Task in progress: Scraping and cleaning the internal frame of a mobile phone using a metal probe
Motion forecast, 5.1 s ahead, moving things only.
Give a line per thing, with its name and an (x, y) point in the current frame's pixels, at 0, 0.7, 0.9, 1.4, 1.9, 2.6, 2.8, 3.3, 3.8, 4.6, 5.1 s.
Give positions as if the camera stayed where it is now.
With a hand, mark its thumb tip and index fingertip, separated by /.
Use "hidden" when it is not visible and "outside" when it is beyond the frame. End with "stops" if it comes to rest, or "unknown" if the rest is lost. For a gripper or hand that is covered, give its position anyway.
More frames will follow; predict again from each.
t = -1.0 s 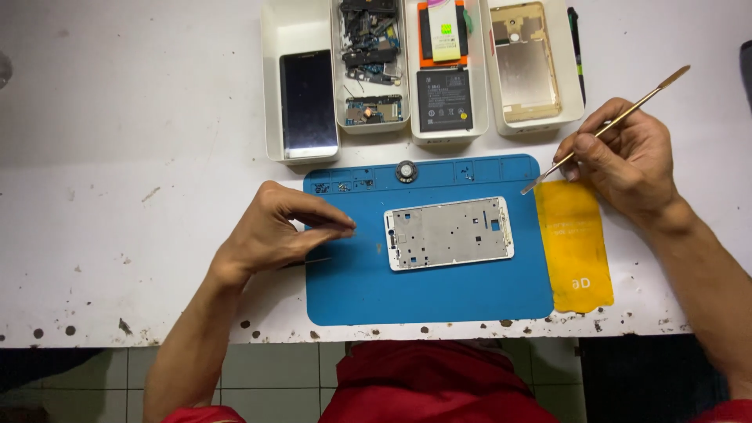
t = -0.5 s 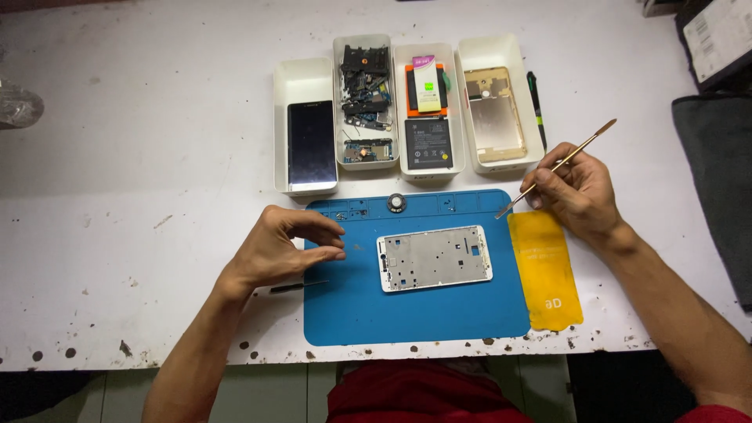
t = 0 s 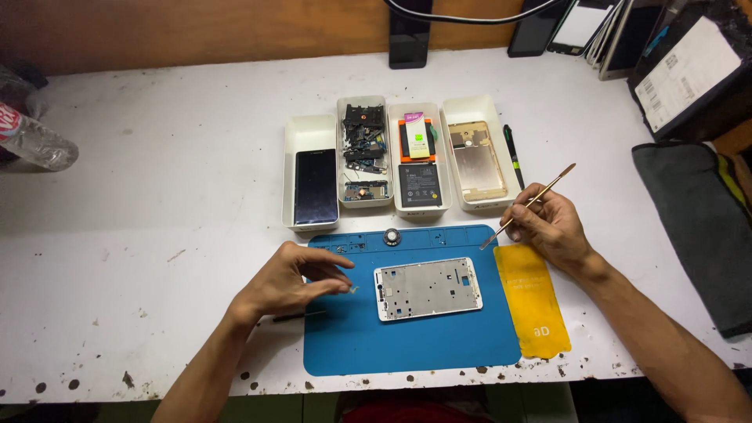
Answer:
long metal probe with flat tips: (528, 206) (528, 209) (528, 208) (530, 206) (529, 208) (528, 207) (528, 207) (532, 208) (520, 216) (423, 257) (422, 254)
left hand: (344, 290)/(358, 268) (344, 275)/(354, 263) (345, 282)/(347, 268) (345, 286)/(349, 279) (342, 278)/(341, 276) (344, 277)/(355, 275) (347, 283)/(358, 276) (324, 269)/(345, 273) (322, 288)/(339, 285) (377, 320)/(379, 275) (382, 323)/(380, 280)
right hand: (513, 206)/(515, 202) (514, 216)/(516, 213) (513, 216)/(516, 213) (513, 214)/(518, 211) (513, 214)/(518, 212) (513, 215)/(517, 213) (513, 214)/(516, 213) (516, 215)/(519, 212) (501, 228)/(504, 226) (402, 288)/(408, 277) (405, 273)/(406, 263)

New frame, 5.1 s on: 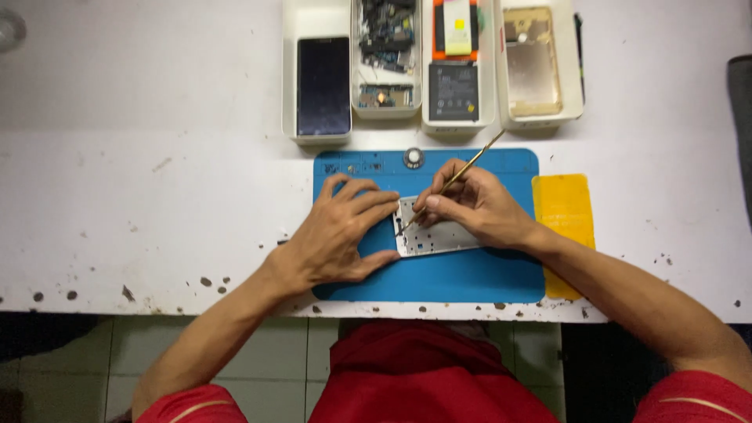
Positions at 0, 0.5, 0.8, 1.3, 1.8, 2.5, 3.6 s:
long metal probe with flat tips: (451, 181) (446, 188) (449, 192) (450, 188) (449, 191) (446, 188) (433, 186)
left hand: (398, 255)/(399, 207) (402, 257)/(402, 208) (399, 252)/(400, 209) (400, 249)/(399, 210) (381, 225)/(401, 215) stops
right hand: (429, 202)/(431, 190) (428, 206)/(427, 196) (427, 211)/(422, 198) (428, 212)/(429, 200) (426, 214)/(429, 204) (425, 214)/(425, 203) (431, 212)/(421, 152)

